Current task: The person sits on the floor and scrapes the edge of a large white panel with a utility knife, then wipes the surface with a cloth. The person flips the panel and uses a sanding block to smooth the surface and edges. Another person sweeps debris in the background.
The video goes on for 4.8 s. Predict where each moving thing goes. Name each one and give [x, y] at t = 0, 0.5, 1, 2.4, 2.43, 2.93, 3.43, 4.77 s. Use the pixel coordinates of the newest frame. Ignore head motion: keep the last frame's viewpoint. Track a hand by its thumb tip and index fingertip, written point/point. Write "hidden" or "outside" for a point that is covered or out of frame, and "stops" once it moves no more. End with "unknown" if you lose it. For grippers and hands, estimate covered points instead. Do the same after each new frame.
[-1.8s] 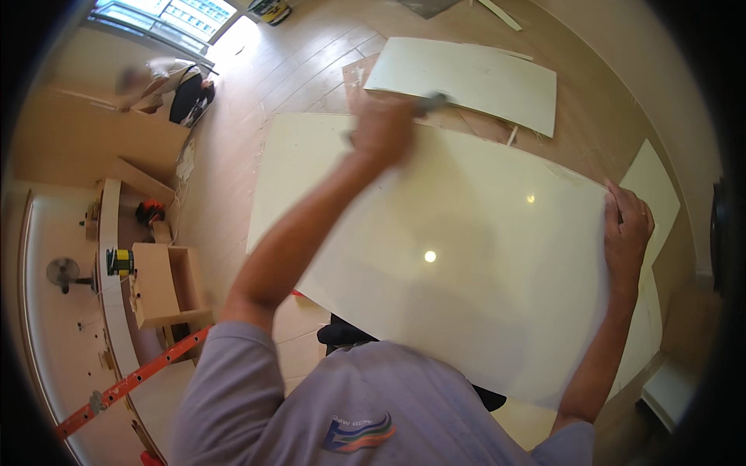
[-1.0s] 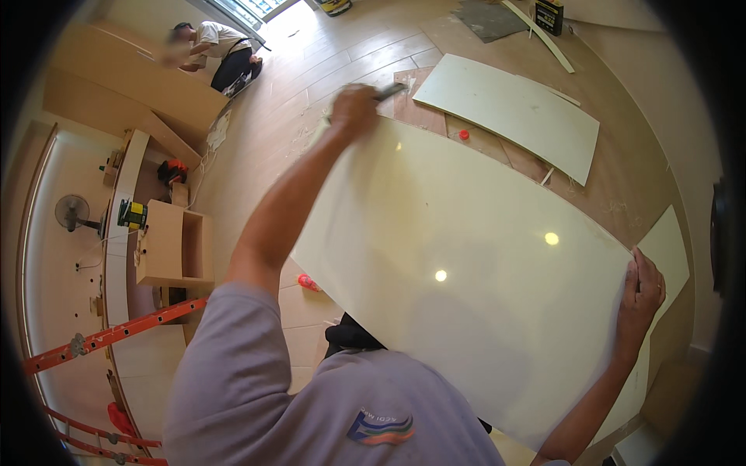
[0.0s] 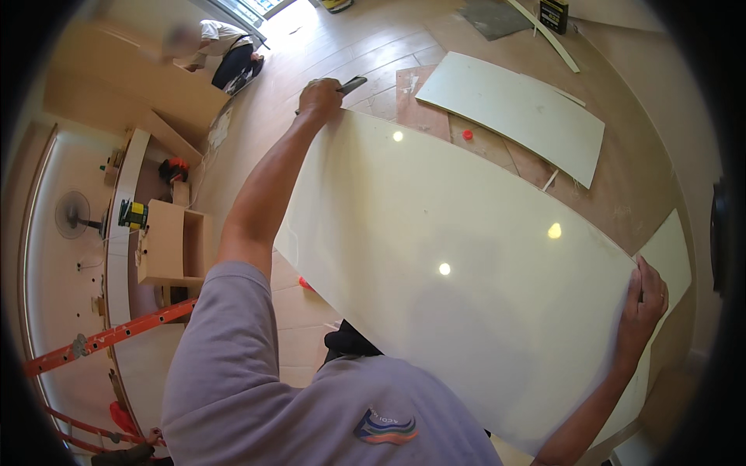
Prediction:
large glossy white panel: [452, 266] [456, 267] [470, 274] [480, 283] [479, 283] [476, 285] [502, 280] [481, 278]
flat grey sanding block: [331, 97] [349, 102] [385, 113] [419, 125] [445, 134] [442, 131] [452, 127] [371, 109]
left hand: [342, 95]/[341, 92] [357, 100]/[358, 95] [391, 114]/[393, 109] [427, 129]/[428, 121] [445, 139]/[449, 130] [443, 134]/[448, 126] [455, 128]/[459, 121] [396, 112]/[394, 107]
right hand: [639, 273]/[641, 259] [639, 272]/[642, 258] [638, 273]/[641, 261] [634, 274]/[637, 261] [635, 274]/[637, 261] [634, 273]/[637, 262] [645, 255]/[647, 245] [638, 256]/[639, 245]

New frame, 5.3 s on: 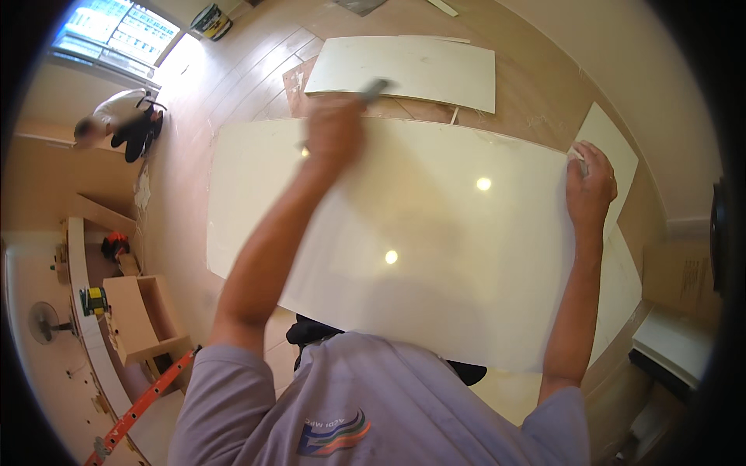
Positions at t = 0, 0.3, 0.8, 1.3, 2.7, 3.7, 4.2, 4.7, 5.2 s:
large glossy white panel: [429, 235] [435, 236] [452, 239] [478, 249] [479, 249] [470, 237] [464, 232] stops
flat grey sanding block: [346, 114] [414, 118] [362, 102] [558, 148] [541, 134] [521, 129] [510, 130] [514, 136] [509, 131]
left hand: [354, 116]/[360, 108] [422, 119]/[425, 117] [362, 106]/[358, 97] [563, 155]/[563, 146] [536, 147]/[539, 139] [519, 144]/[525, 137] [505, 138]/[512, 134] [505, 143]/[519, 137] [499, 138]/[515, 132]
right hand: [575, 156]/[579, 144] [581, 142]/[586, 132] [607, 157]/[609, 147] [631, 155]/[608, 149] [628, 165]/[605, 154] [637, 185]/[615, 170] [629, 186]/[608, 171] [628, 185]/[608, 169] [627, 188]/[605, 177]

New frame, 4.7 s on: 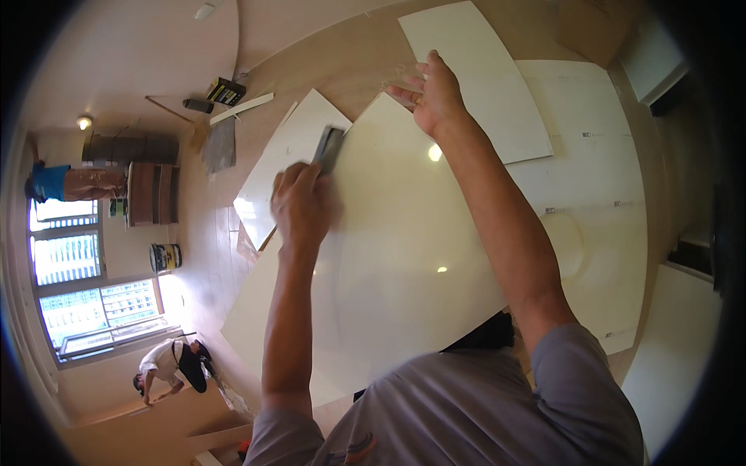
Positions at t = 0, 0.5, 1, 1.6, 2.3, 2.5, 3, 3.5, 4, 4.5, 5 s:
large glossy white panel: [387, 242] [387, 245] [398, 246] [403, 250] [387, 266] [360, 293] [329, 316] [205, 323] [267, 219] [310, 216] [324, 215]
flat grey sanding block: [318, 169] [313, 170] [339, 137] [355, 131] [298, 206] [239, 308] [247, 382] [229, 428] [250, 402] [256, 381] [263, 316]
left hand: [321, 180]/[321, 165] [315, 182]/[316, 166] [344, 147]/[343, 135] [364, 139]/[362, 128] [307, 205]/[306, 203] [234, 301]/[233, 298] [242, 393]/[238, 379] [233, 440]/[221, 426] [248, 415]/[240, 398] [252, 395]/[247, 378] [253, 324]/[254, 310]
right hand: [432, 51]/[420, 62] [436, 54]/[428, 68] [440, 56]/[431, 70] [447, 48]/[432, 61] [390, 74]/[392, 57] [347, 133]/[337, 117] [280, 271]/[289, 239] [160, 298]/[156, 267] [226, 193]/[218, 171] [296, 193]/[295, 176] [317, 197]/[316, 181]

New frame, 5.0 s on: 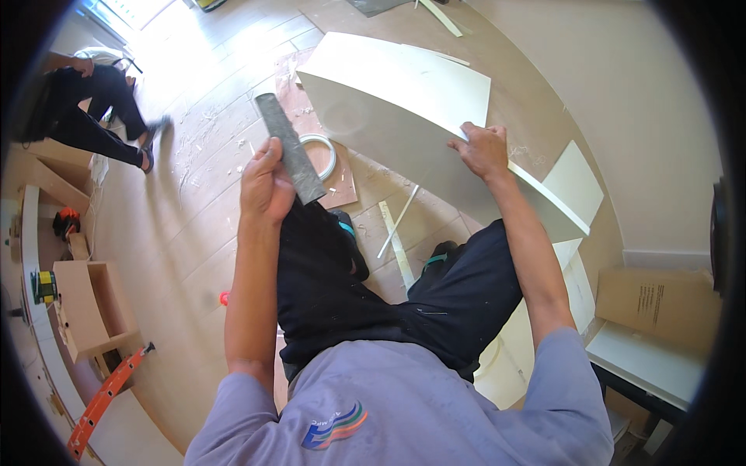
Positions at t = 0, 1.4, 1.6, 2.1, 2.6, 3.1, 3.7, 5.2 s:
flat grey sanding block: [289, 148] [380, 89] [422, 110] [394, 102] [409, 100] [429, 114] [364, 72] [381, 96]
left hand: [272, 141]/[286, 129] [392, 96]/[379, 78] [425, 120]/[419, 98] [399, 109]/[390, 88] [417, 111]/[410, 90] [428, 126]/[429, 107] [372, 80]/[366, 65] [381, 107]/[387, 88]
right hand: [450, 144]/[465, 137] [438, 133]/[436, 109] [443, 130]/[440, 108] [442, 133]/[438, 111] [440, 133]/[438, 112] [441, 134]/[438, 114] [438, 130]/[436, 110] [420, 136]/[427, 119]

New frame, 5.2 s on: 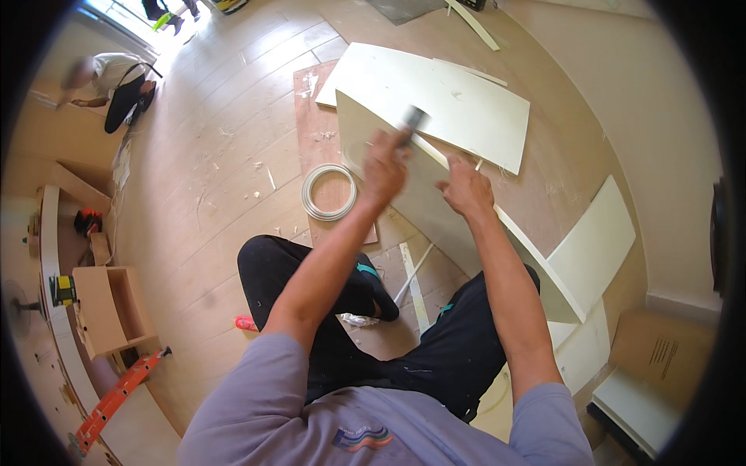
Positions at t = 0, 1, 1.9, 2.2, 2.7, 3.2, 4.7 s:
flat grey sanding block: [400, 137] [331, 106] [342, 100] [369, 119] [358, 114] [352, 141] [412, 146]
left hand: [400, 149]/[406, 129] [335, 105]/[318, 96] [351, 107]/[339, 92] [374, 125]/[367, 107] [358, 113]/[349, 97] [350, 129]/[336, 118] [413, 161]/[411, 138]

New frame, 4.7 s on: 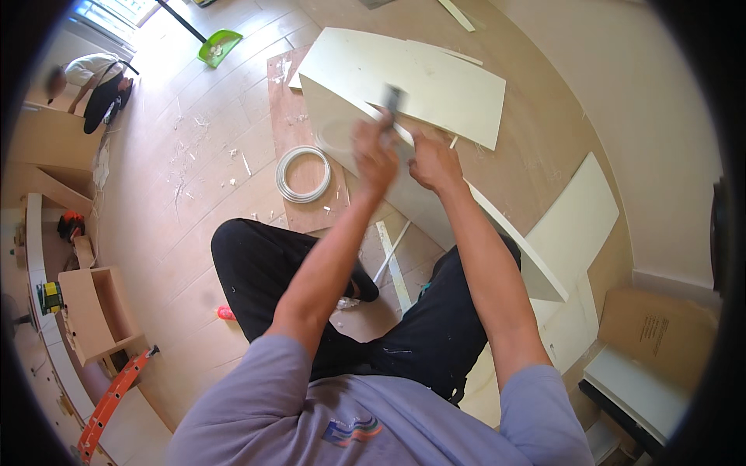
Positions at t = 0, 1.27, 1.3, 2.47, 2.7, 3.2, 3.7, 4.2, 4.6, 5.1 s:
flat grey sanding block: [386, 120] [341, 108] [337, 102] [328, 95] [391, 117] [354, 98] [312, 86] [368, 116] [363, 109] [405, 134]
left hand: [387, 135]/[385, 112] [369, 126]/[363, 107] [358, 117]/[348, 100] [337, 100]/[326, 86] [378, 125]/[378, 104] [344, 107]/[340, 89] [322, 95]/[313, 79] [373, 125]/[369, 108] [370, 122]/[366, 103] [388, 136]/[391, 115]

